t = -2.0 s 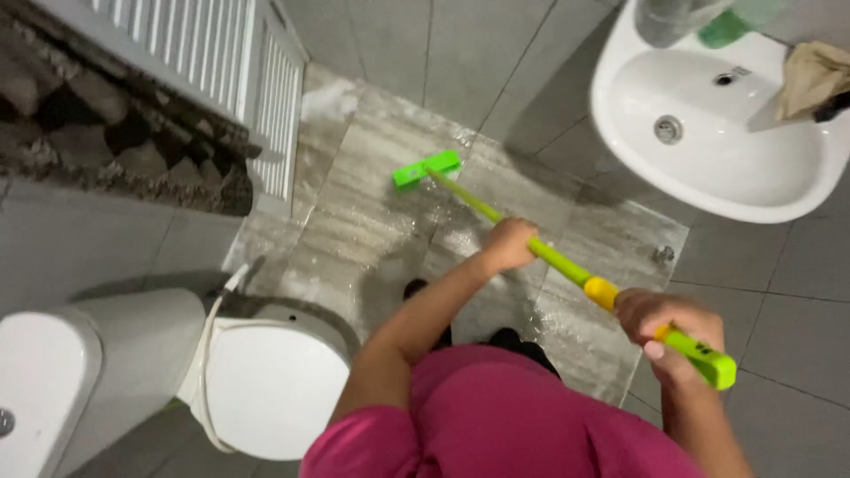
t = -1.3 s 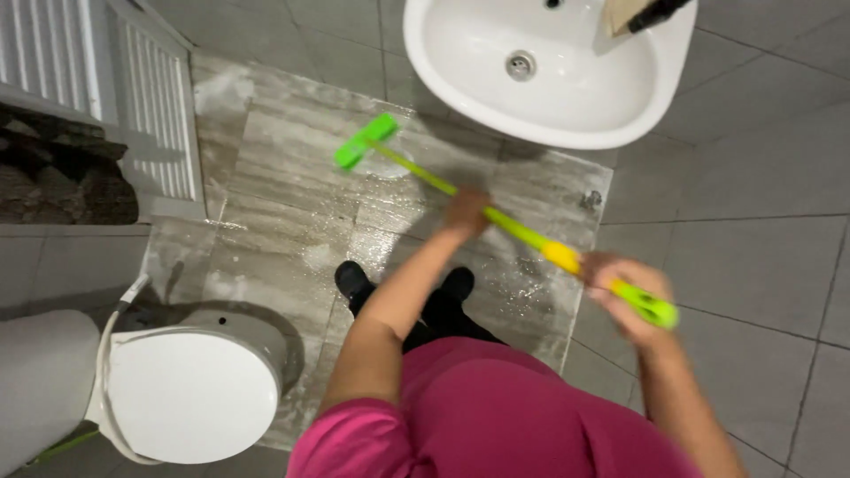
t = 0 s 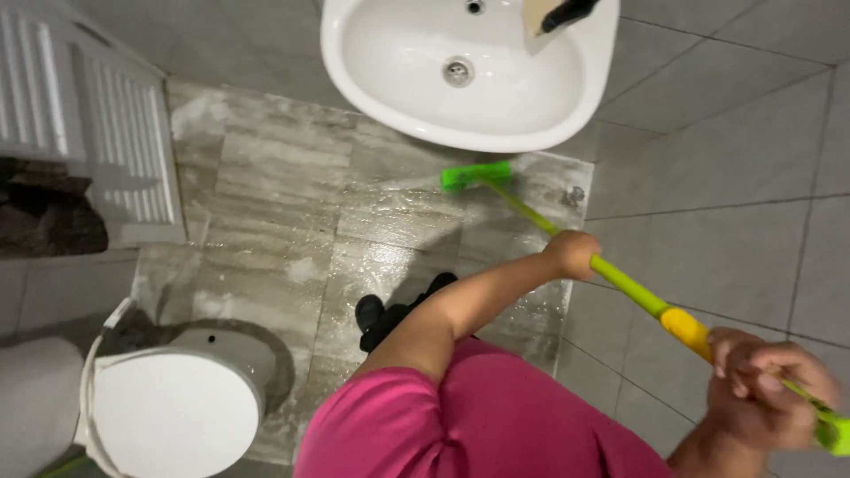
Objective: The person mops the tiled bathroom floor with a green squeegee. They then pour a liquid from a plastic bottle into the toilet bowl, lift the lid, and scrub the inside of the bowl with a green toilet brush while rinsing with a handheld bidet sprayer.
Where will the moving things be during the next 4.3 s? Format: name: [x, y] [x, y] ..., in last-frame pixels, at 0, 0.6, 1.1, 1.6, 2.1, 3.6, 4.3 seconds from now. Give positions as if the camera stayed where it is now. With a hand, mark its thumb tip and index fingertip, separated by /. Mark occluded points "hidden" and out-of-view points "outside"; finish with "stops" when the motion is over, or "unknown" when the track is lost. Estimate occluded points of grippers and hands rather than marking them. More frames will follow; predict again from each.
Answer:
green long-handled floor squeegee brush: [607, 270] [401, 249] [441, 276] [382, 341] [323, 351] [398, 292] [438, 308]
left hand: [588, 269]/[587, 263] [400, 238]/[396, 232] [453, 257]/[446, 252] [390, 314]/[388, 311] [330, 313]/[323, 309] [408, 269]/[401, 270] [440, 285]/[436, 291]
right hand: [773, 380]/[747, 369] [494, 299]/[488, 299] [594, 294]/[574, 304] [486, 378]/[486, 382] [377, 404]/[383, 397] [418, 157]/[425, 183] [426, 174]/[440, 185]

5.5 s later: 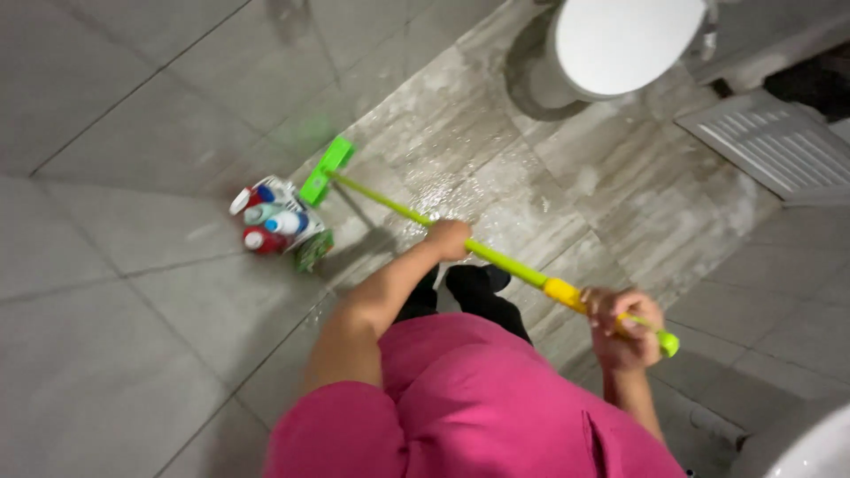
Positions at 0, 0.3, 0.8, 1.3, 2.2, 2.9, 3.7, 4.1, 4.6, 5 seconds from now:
green long-handled floor squeegee brush: [482, 251] [566, 288] [568, 189] [613, 186] outside [640, 42] [705, 228] [690, 203] [768, 220] [770, 144]
left hand: [464, 249]/[462, 245] [544, 287]/[541, 283] [553, 190]/[556, 174] [602, 192]/[579, 190] [606, 41]/[594, 39] [619, 86]/[603, 84] [645, 249]/[642, 239] [644, 215]/[648, 207] [703, 244]/[688, 235] [700, 175]/[703, 163]
right hand: [639, 319]/[623, 316] [782, 423]/[751, 415] [644, 257]/[634, 262] [694, 277]/[685, 262] [627, 11]/[642, 14] [727, 47]/[711, 76] outside/[846, 319] [751, 262]/[742, 264] outside outside

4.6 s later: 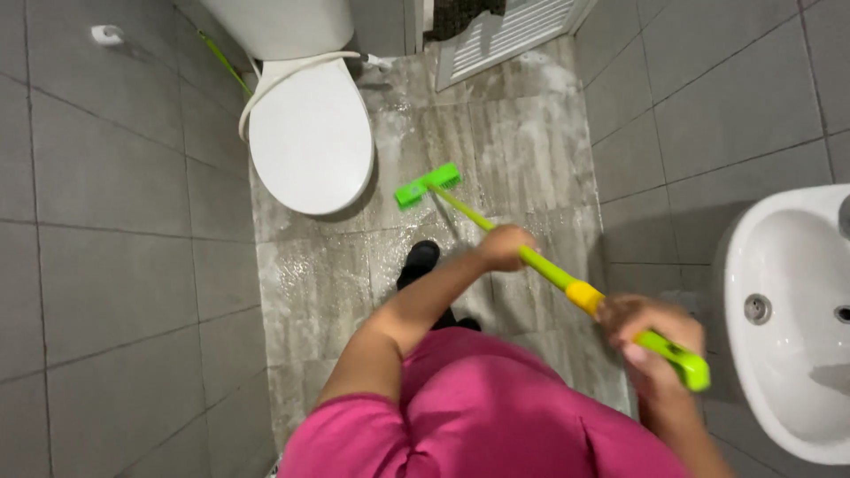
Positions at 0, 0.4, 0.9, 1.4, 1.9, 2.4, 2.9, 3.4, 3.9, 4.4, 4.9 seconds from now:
green long-handled floor squeegee brush: [534, 259] [479, 180] [478, 169] [562, 209] [569, 187] [578, 200] [634, 329] [639, 354] [595, 289] [620, 380] [498, 293]
left hand: [538, 257]/[524, 258] [484, 193]/[476, 184] [477, 184]/[474, 178] [544, 233]/[546, 229] [566, 215]/[553, 207] [563, 215]/[565, 216] [595, 334]/[596, 332] [602, 353]/[604, 348] [565, 284]/[564, 278] [600, 373]/[592, 363] [496, 281]/[495, 275]
right hand: [632, 351]/[625, 345] [524, 225]/[526, 226] [531, 211]/[529, 219] [650, 279]/[634, 282] [617, 222]/[608, 230] [609, 258]/[592, 247] outside/[708, 438] outside [700, 426]/[652, 385] outside [569, 434]/[540, 399]

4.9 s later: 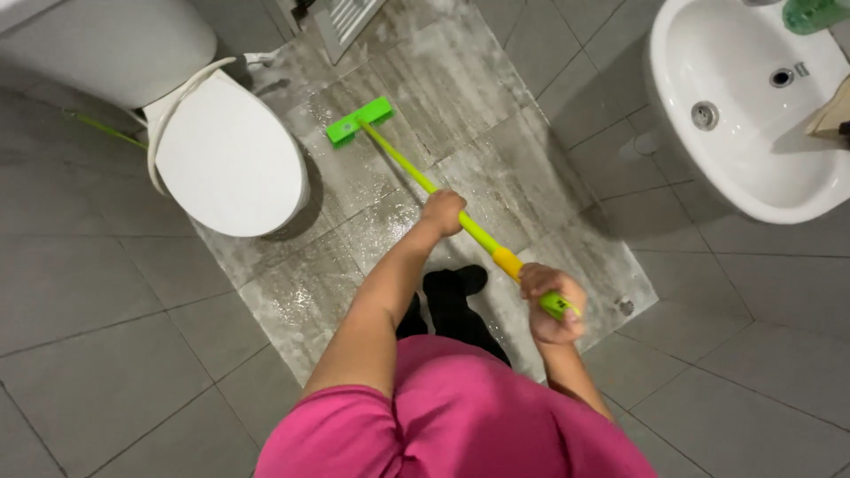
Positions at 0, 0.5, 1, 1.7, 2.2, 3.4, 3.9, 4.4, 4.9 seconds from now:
green long-handled floor squeegee brush: [469, 224] [442, 273] [488, 297] [504, 302] [557, 247] [739, 361] [640, 276] [757, 345] [659, 238]
left hand: [467, 217]/[464, 212] [446, 257]/[445, 251] [492, 294]/[484, 286] [504, 286]/[497, 288] [535, 227]/[530, 217] [711, 354]/[700, 348] [592, 259]/[593, 254] [720, 338]/[719, 327] [622, 230]/[622, 222]
right hand: [579, 313]/[543, 297] [569, 387]/[520, 364] [746, 408]/[652, 380] [758, 352]/[674, 363] [720, 348]/[673, 327] outside outside/[794, 385] outside outside/[819, 337]

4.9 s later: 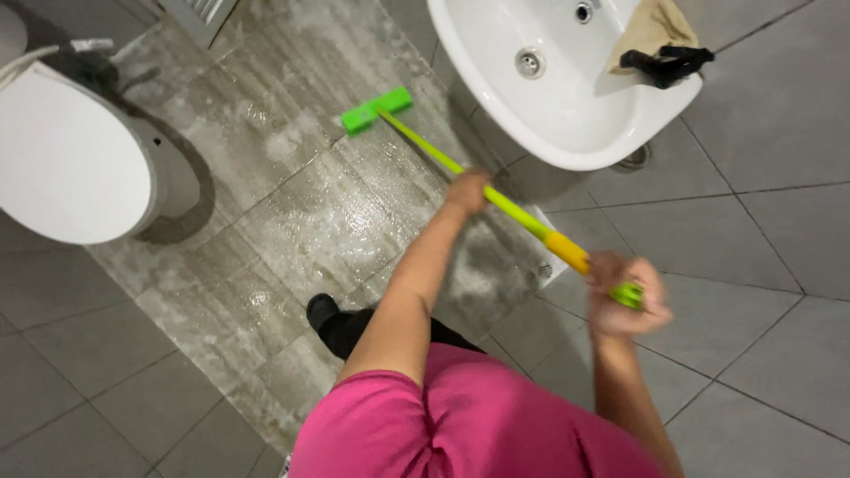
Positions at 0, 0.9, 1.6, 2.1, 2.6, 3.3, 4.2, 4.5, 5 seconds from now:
green long-handled floor squeegee brush: [498, 199] [411, 240] [432, 301] [364, 296] [377, 357] [409, 325] [423, 224] [385, 306] [418, 214]
left hand: [489, 195]/[489, 186] [429, 215]/[418, 220] [440, 281]/[438, 277] [377, 268]/[373, 257] [397, 325]/[390, 322] [420, 304]/[417, 301] [430, 217]/[423, 216] [388, 287]/[384, 289] [422, 216]/[416, 215]
right hand: [666, 305]/[612, 286] [639, 292]/[566, 291] [680, 407]/[613, 384] [502, 404]/[461, 382] [543, 443]/[496, 433] [611, 349]/[564, 364] [584, 72]/[561, 119] [453, 204]/[454, 224] outside/[513, 24]

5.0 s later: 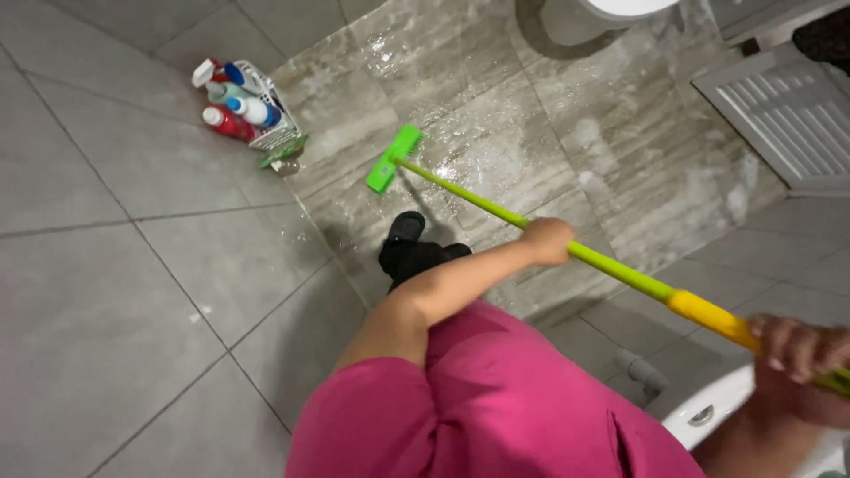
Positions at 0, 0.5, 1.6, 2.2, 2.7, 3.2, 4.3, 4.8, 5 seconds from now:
green long-handled floor squeegee brush: [583, 254] [576, 248] [596, 214] [508, 132] [560, 97] [576, 153] [674, 131] [628, 92] [709, 175]
left hand: [563, 254]/[562, 248] [561, 252]/[558, 247] [575, 218]/[576, 214] [489, 153]/[488, 147] [543, 129]/[541, 122] [558, 168]/[556, 165] [612, 163]/[619, 153] [577, 104]/[577, 106] [642, 191]/[641, 186]
right hand: outside/[811, 372] outside/[821, 360] outside/[815, 346] [734, 181]/[684, 197] [761, 200]/[706, 186] [735, 324]/[716, 308] outside [748, 171]/[729, 178] outside

